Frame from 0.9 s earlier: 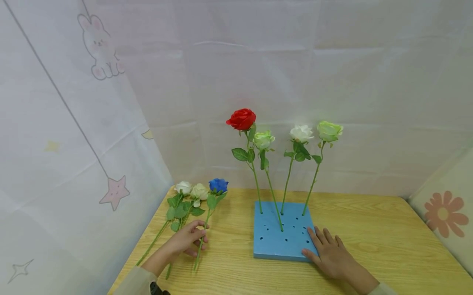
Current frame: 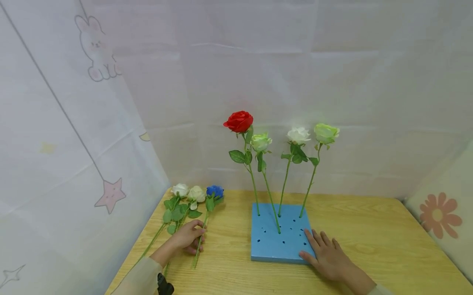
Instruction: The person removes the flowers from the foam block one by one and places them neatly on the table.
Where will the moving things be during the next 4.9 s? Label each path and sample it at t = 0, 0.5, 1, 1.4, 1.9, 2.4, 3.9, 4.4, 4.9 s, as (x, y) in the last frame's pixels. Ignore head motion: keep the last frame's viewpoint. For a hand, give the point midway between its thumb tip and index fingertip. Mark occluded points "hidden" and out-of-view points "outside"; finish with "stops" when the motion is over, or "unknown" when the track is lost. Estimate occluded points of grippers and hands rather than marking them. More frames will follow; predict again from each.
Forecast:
left hand: (199, 229) (198, 231) (194, 226) (190, 224) (193, 217) (214, 214) (261, 205) (269, 206) (274, 208)

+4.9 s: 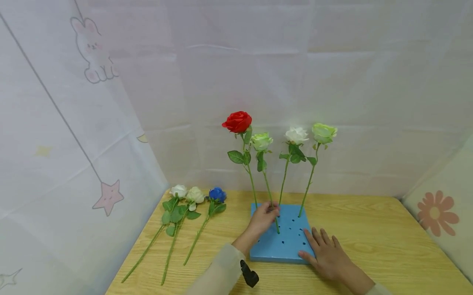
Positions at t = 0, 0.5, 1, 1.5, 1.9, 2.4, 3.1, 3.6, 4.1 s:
pale green rose: (265, 171) (264, 171) (272, 171) (275, 169) (275, 166) (273, 167) (256, 183) (219, 192) (214, 202)
left hand: (273, 208) (271, 206) (273, 206) (274, 204) (275, 201) (269, 205) (244, 223) (214, 231) (210, 233)

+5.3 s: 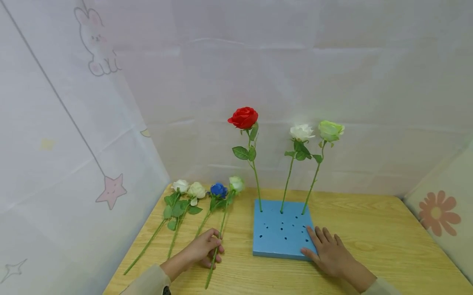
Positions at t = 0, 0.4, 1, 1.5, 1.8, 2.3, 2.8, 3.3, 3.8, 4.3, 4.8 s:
left hand: (215, 239) (217, 243) (216, 247) (213, 245) (216, 239) (229, 224) (241, 212) (252, 199) (261, 191) (263, 191) (264, 192)

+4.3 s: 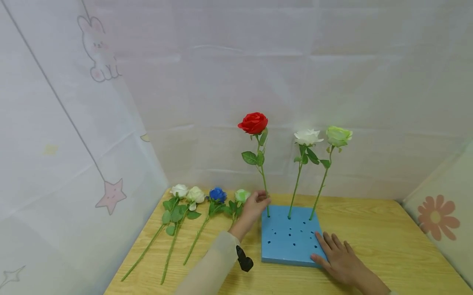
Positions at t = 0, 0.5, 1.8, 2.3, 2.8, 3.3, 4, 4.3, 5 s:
red rose: (259, 157) (258, 156) (260, 152) (261, 147) (259, 145) (256, 160) (247, 196) (250, 212) (248, 215)
left hand: (263, 196) (264, 196) (266, 193) (267, 191) (261, 191) (253, 206) (239, 248) (236, 267) (236, 263)

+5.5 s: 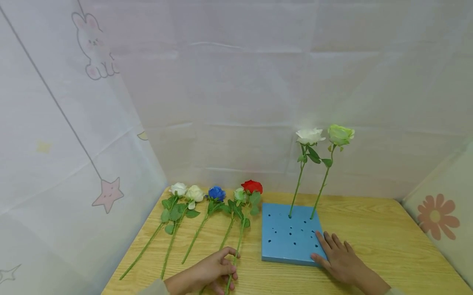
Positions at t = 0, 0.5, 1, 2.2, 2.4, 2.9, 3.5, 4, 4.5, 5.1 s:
left hand: (232, 262) (227, 262) (225, 262) (225, 265) (226, 264) (229, 254) (241, 237) (255, 231) (268, 236) (272, 239)

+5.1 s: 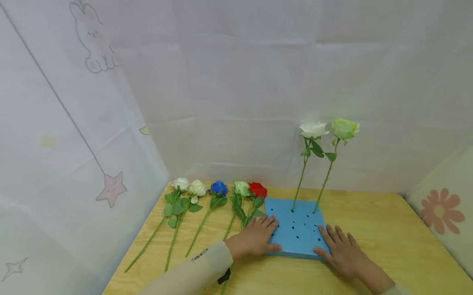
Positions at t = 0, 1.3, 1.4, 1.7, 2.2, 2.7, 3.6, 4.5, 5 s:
white rose: (307, 156) (307, 156) (307, 156) (307, 156) (307, 156) (307, 156) (306, 154) (306, 147) (309, 144)
right hand: (311, 238) (309, 186) (308, 183) (306, 179) (300, 178) (295, 179) (289, 185) (289, 182) (294, 181)

